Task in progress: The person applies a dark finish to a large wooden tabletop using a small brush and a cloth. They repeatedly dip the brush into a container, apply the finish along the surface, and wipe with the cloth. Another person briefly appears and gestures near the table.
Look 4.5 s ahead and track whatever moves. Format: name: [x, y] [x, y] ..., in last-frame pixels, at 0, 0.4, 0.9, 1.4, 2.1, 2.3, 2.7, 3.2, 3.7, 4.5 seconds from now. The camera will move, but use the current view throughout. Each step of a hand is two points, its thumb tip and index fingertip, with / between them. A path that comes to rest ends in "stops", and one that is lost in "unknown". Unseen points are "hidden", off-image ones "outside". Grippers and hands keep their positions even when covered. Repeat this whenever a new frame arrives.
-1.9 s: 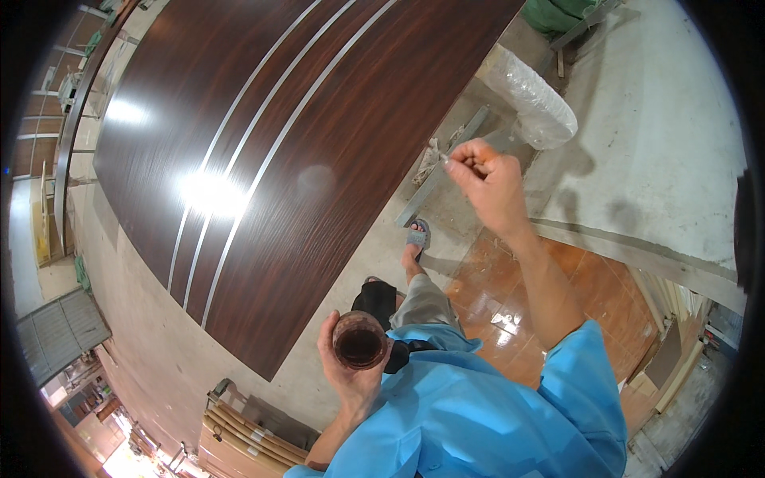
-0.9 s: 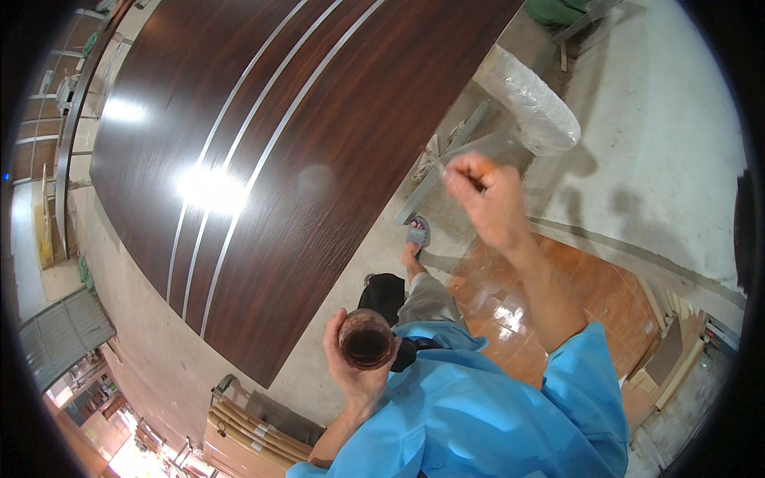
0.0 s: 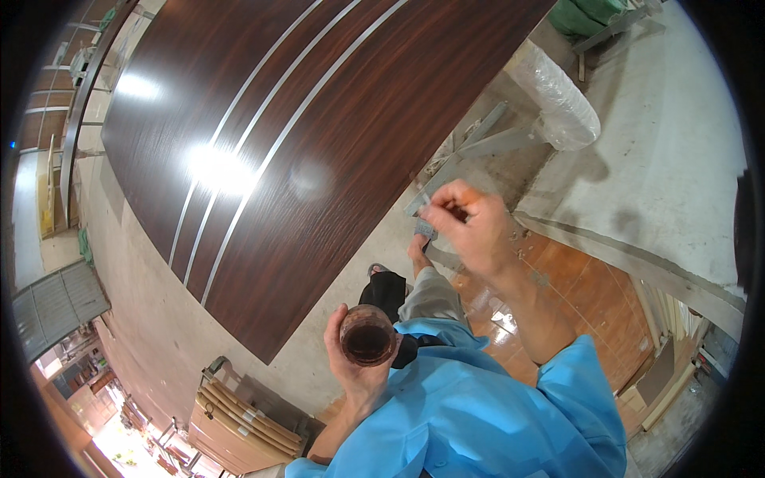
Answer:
small jar of dark stain: [367, 336] [363, 340] [365, 338] [371, 328] [383, 312] [386, 309] [376, 318] [344, 353] [323, 382] [313, 408]
small thin paintbrush: [428, 200] [421, 211] [436, 194] [458, 162] [513, 96] [477, 141] [455, 168] [400, 229] [356, 290] [328, 317]
left hand: [403, 337]/[337, 306] [398, 343]/[336, 311] [399, 340]/[337, 307] [405, 332]/[343, 297] [420, 321]/[356, 279] [421, 317]/[356, 275] [415, 324]/[346, 284] [381, 352]/[313, 325] [355, 381]/[295, 361] [341, 405]/[286, 392]
right hand: [426, 212]/[433, 211] [426, 216]/[428, 216] [440, 197]/[443, 199] [463, 168]/[466, 169] [516, 105]/[513, 110] [478, 150]/[480, 157] [455, 176]/[461, 180] [396, 248]/[401, 247] [351, 298]/[357, 297] [322, 332]/[330, 329]

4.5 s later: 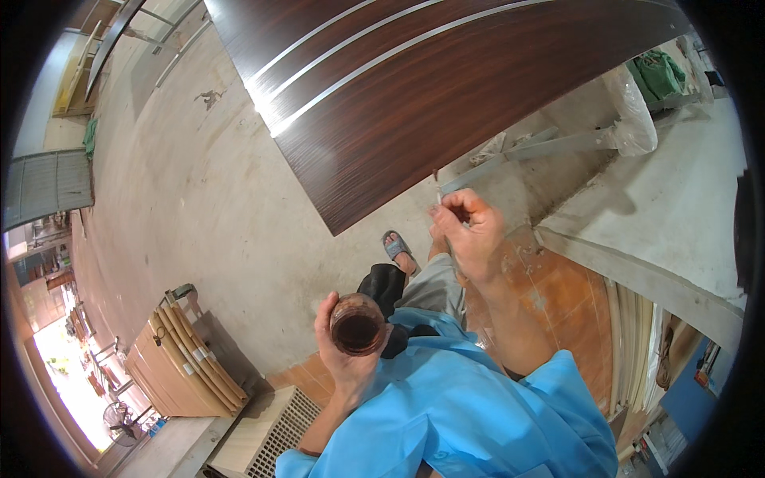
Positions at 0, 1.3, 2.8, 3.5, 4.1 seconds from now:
small jar of dark stain: [357, 325] [343, 321] [643, 117] [650, 116] [621, 121]
small thin paintbrush: [440, 197] [401, 232] [682, 114] [679, 107] [644, 85]
left hand: [394, 328]/[330, 294] [379, 326]/[317, 290] [648, 129]/[626, 92] [653, 128]/[637, 85] [630, 132]/[606, 93]
right hand: [426, 213]/[431, 215] [402, 249]/[405, 235] [689, 121]/[692, 113] [682, 115]/[687, 107] [646, 90]/[646, 88]

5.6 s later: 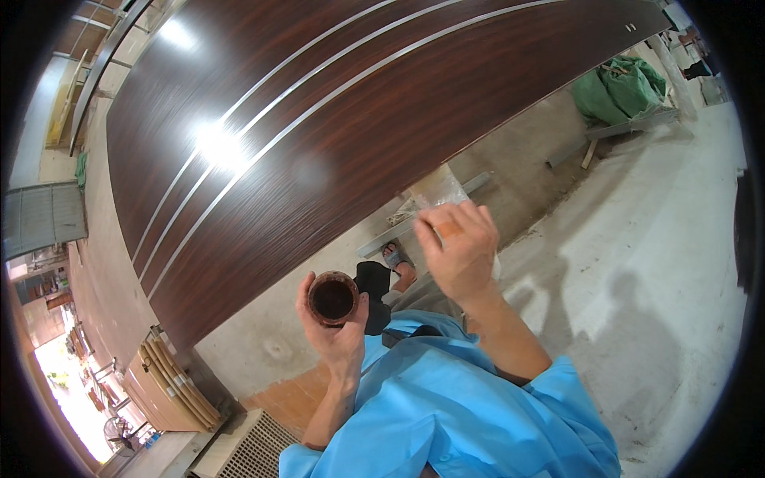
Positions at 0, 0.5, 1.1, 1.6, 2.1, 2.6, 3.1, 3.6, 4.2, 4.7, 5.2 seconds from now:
small jar of dark stain: [332, 299] [323, 304] [314, 311] [305, 320] [324, 313] [350, 300] [372, 288] [408, 266] [444, 232] [462, 208] [476, 199]
small thin paintbrush: [415, 213] [383, 236] [379, 237] [345, 255] [460, 181] [469, 177] [500, 150] [540, 124] [557, 118] [560, 113] [581, 98]
left hand: [364, 298]/[308, 276] [353, 302]/[299, 283] [343, 309]/[290, 293] [333, 315]/[285, 303] [356, 309]/[303, 291] [383, 301]/[326, 275] [407, 289]/[348, 255] [446, 272]/[379, 228] [480, 245]/[417, 191] [496, 223]/[432, 169] [506, 216]/[450, 157]
right hand: [421, 222]/[426, 220] [388, 242]/[395, 237] [383, 247]/[388, 243] [356, 264]/[359, 259] [467, 192]/[470, 185] [480, 182]/[481, 180] [507, 160]/[505, 159] [543, 134]/[544, 135] [562, 121]/[560, 125] [572, 113]/[567, 121] [583, 105]/[581, 112]

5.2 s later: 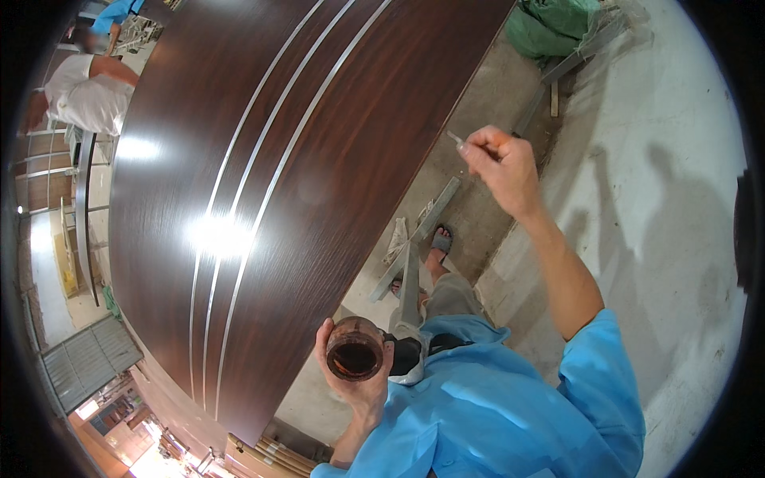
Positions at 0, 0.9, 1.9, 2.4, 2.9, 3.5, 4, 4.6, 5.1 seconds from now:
small jar of dark stain: [355, 349] [351, 368] [334, 390] [333, 386] [358, 388] [374, 389] [366, 386] [403, 332] [413, 294]
small thin paintbrush: [460, 142] [425, 219] [371, 316] [365, 380] [371, 414] [395, 415] [474, 312] [480, 127] [465, 143]
left hand: [394, 344]/[323, 322] [386, 361]/[320, 346] [364, 382]/[310, 375] [358, 380]/[305, 373] [378, 384]/[318, 380] [390, 384]/[334, 382] [392, 385]/[341, 367] [442, 329]/[373, 309] [454, 292]/[385, 267]
right hand: [464, 154]/[468, 159] [420, 238]/[428, 237] [376, 319]/[384, 315] [377, 385]/[376, 380] [392, 419]/[394, 422] [411, 419]/[416, 421] [475, 323]/[472, 315] [486, 134]/[484, 131] [475, 141]/[474, 136]

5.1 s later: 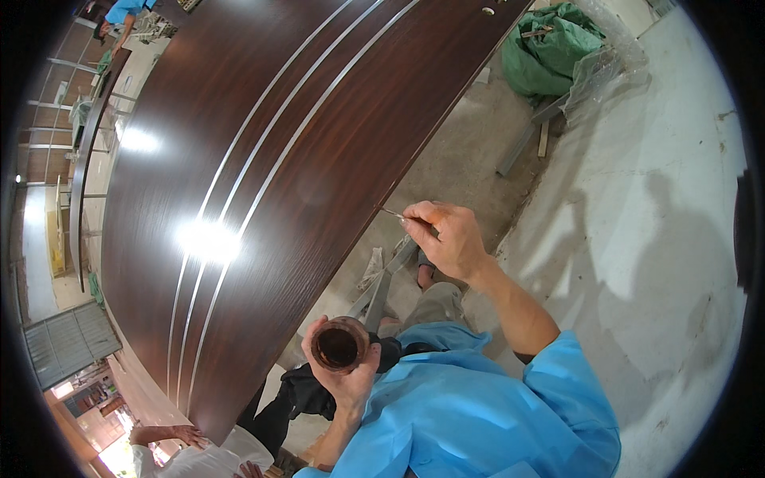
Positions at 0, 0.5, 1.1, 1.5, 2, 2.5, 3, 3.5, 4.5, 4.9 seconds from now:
small jar of dark stain: [339, 345] [345, 331] [360, 313] [369, 307] [365, 313] [347, 330] [336, 344] [324, 357] [296, 396] [309, 399]
small thin paintbrush: [402, 217] [430, 178] [464, 138] [478, 105] [435, 167] [399, 230] [386, 259] [380, 267] [265, 132] [386, 170]
left hand: [376, 348]/[319, 320] [381, 333]/[322, 308] [400, 316]/[336, 286] [408, 311]/[344, 280] [404, 315]/[341, 288] [386, 331]/[325, 306] [372, 344]/[314, 322] [364, 355]/[306, 335] [320, 399]/[268, 384] [336, 405]/[281, 384]
right hand: [411, 216]/[412, 210] [436, 181]/[437, 178] [467, 141]/[468, 144] [480, 117]/[479, 119] [435, 182]/[441, 182] [405, 230]/[411, 227] [388, 260]/[391, 256] [385, 264]/[391, 264] [269, 134]/[286, 144] [384, 177]/[387, 184]

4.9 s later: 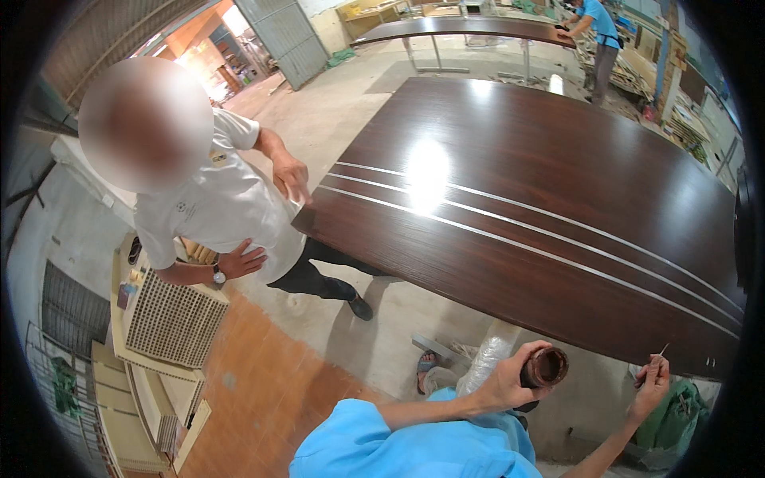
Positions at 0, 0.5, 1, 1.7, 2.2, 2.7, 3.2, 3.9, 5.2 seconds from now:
small jar of dark stain: [544, 368] [536, 381] [518, 380] [512, 373] [501, 369] [509, 371] [524, 376] [544, 383] [563, 383]
small thin paintbrush: [660, 356] [639, 392] [604, 378] [584, 365] [575, 365] [605, 371] [610, 374] [634, 379] [608, 376]
left hand: [549, 390]/[549, 343] [537, 404]/[544, 356] [522, 406]/[531, 359] [515, 398]/[525, 352] [506, 393]/[511, 347] [511, 397]/[519, 350] [527, 401]/[534, 355] [544, 409]/[553, 363] [563, 407]/[569, 357]
right hand: [659, 357]/[651, 359] [632, 395]/[632, 387] [601, 383]/[599, 380] [577, 368]/[577, 369] [564, 367]/[565, 369] [600, 375]/[598, 376] [608, 379]/[606, 379] [633, 384]/[629, 386] [612, 380]/[607, 380]

